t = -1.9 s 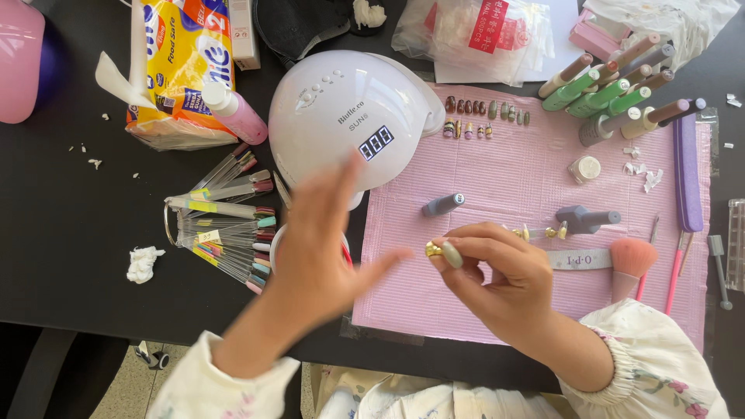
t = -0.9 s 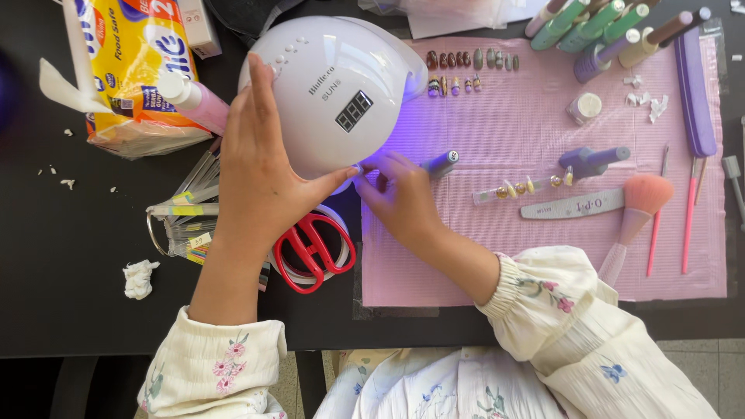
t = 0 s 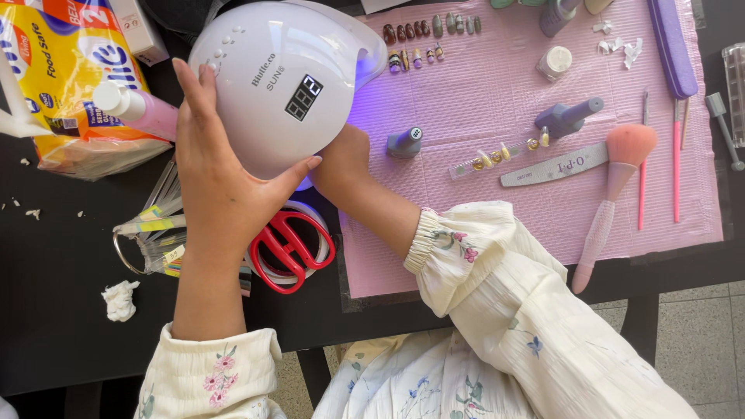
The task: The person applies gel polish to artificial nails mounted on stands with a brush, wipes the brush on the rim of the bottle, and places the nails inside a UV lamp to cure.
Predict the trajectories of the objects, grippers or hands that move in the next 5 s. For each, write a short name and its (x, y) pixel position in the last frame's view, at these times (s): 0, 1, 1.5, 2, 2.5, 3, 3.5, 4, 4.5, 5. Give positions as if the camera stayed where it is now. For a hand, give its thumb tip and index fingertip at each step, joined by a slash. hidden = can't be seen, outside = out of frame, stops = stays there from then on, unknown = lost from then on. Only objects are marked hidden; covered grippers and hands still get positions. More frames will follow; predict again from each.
blue-grey gel polish bottle: (398, 145) (398, 145) (398, 145) (398, 145) (418, 153) (442, 155) (456, 149) (457, 146) stops
blue-grey polish cap with brush: (411, 137) (411, 137) (411, 137) (411, 137) (437, 142) (473, 129) (489, 112) (494, 116) (495, 111) (494, 106)
left hand: (320, 155)/(180, 72) (325, 159)/(193, 75) (341, 190)/(240, 139) (441, 201)/(399, 139) (438, 163)/(407, 105) (469, 156)/(430, 96) (468, 158)/(426, 99) (468, 158)/(428, 95) stops
right hand: (306, 137)/(309, 145) (322, 181)/(332, 176) (350, 219)/(389, 223) (524, 86)/(514, 54) (517, 113)/(508, 80) (497, 131)/(480, 109) (499, 120)/(484, 101) (497, 131)/(488, 114) (495, 126)/(488, 108) (494, 121)/(486, 105)

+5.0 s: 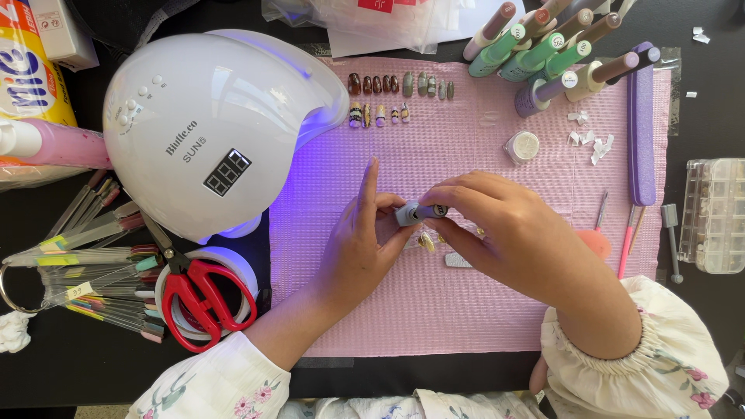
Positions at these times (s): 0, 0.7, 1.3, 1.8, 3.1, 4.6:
artificial nail tip on gold stand: (426, 241) (426, 241) (426, 241) (421, 239) (493, 301) (499, 293)
blue-grey polish cap with brush: (432, 211) (454, 206) (484, 197) (494, 201) (663, 272) (590, 268)
left hand: (417, 229)/(375, 165) (413, 225)/(369, 161) (432, 267)/(410, 240) (419, 246)/(415, 237) (494, 309)/(488, 295) (479, 276)/(496, 271)
right hand: (430, 225)/(425, 205) (450, 222)/(450, 199) (480, 213)/(482, 186) (489, 217)/(494, 191) (685, 273)/(660, 242) (586, 286)/(581, 262)

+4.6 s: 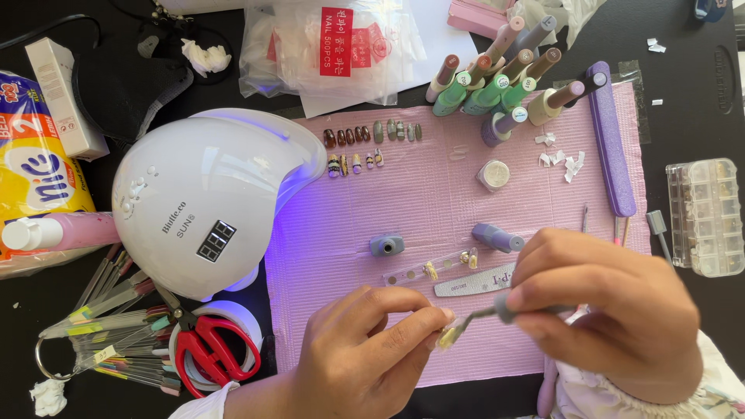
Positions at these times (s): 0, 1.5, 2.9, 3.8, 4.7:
artificial nail tip on gold stand: (448, 334) (439, 320) (440, 315) stops
blue-grey polish cap with brush: (524, 305) (591, 283) (538, 293) (532, 307) (524, 303)
left hand: (434, 317)/(445, 312) (424, 312)/(434, 302) (423, 308)/(430, 297) (405, 299)/(428, 291) (412, 297)/(428, 291)
right hand: (522, 323)/(517, 300) (601, 300)/(570, 244) (518, 308)/(509, 291) (509, 324)/(501, 306) (503, 318)/(493, 300)

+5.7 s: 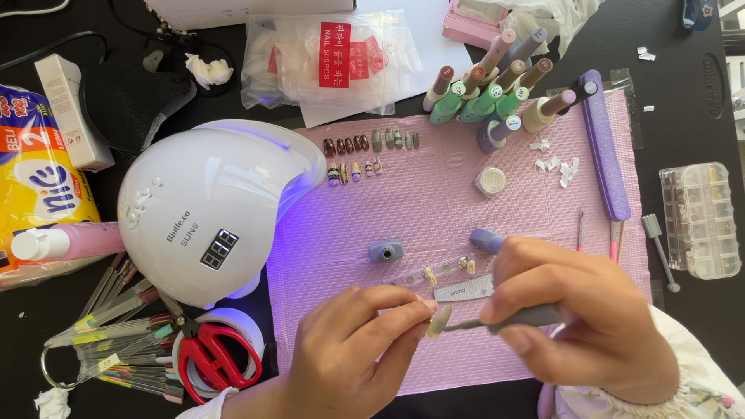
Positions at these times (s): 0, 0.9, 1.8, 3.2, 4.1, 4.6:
blue-grey polish cap with brush: (524, 318) (541, 323) (549, 310) (520, 344) (510, 332) (517, 313)
left hand: (424, 314)/(428, 307) (431, 328)/(429, 316) (433, 329)/(432, 316) (427, 320)/(432, 311) (410, 305)/(426, 295) (409, 303)/(425, 293)
right hand: (505, 335)/(491, 314) (513, 331)/(501, 319) (527, 318)/(512, 310) (489, 348)/(481, 348) (480, 335)/(473, 333) (491, 318)/(483, 314)

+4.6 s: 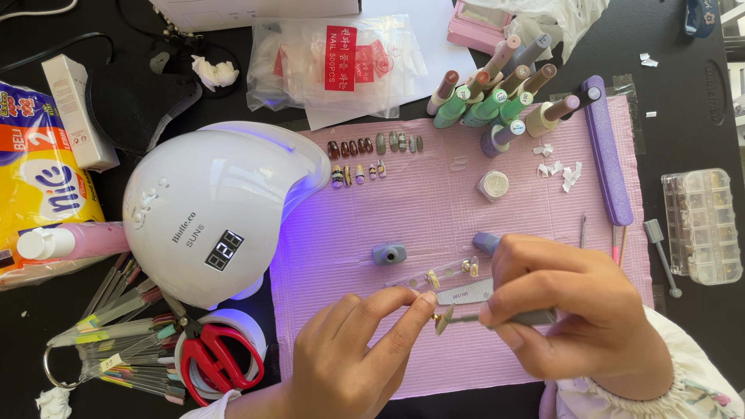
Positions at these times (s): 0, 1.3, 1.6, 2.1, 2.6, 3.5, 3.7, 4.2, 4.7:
blue-grey polish cap with brush: (520, 317) (522, 307) (546, 310) (513, 334) (525, 327) (515, 338) (520, 340) (528, 315) (543, 306)
left hand: (412, 306)/(429, 296) (420, 307)/(432, 301) (428, 318)/(434, 308) (431, 329)/(431, 316) (433, 329)/(430, 320) (431, 324)/(439, 316) (429, 323)/(441, 316) (428, 324)/(439, 317) (435, 327)/(435, 318)
right hand: (495, 322)/(487, 317) (498, 310)/(487, 308) (521, 313)/(511, 309) (485, 334)/(475, 336) (498, 328)/(489, 325) (481, 337)/(475, 340) (488, 340)/(481, 341) (501, 316)/(491, 315) (516, 311)/(504, 307)

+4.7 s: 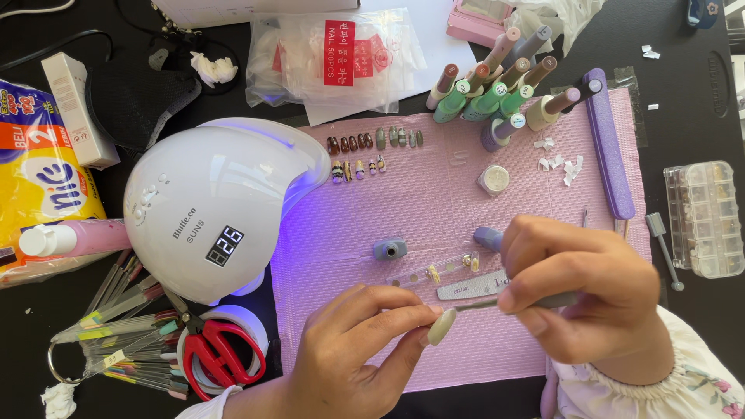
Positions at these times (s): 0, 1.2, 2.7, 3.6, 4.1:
artificial nail tip on gold stand: (440, 326) (441, 329) (441, 329) (376, 323) (373, 321)
blue-grey polish cap with brush: (542, 299) (521, 322) (562, 280) (433, 294) (410, 296)
left hand: (434, 321)/(434, 312) (434, 322)/(436, 316) (431, 322)/(438, 312) (372, 317)/(373, 313) (370, 316)/(369, 310)
right hand: (515, 305)/(503, 300) (492, 326)/(486, 327) (544, 289)/(526, 286) (416, 291)/(431, 299) (394, 294)/(409, 298)

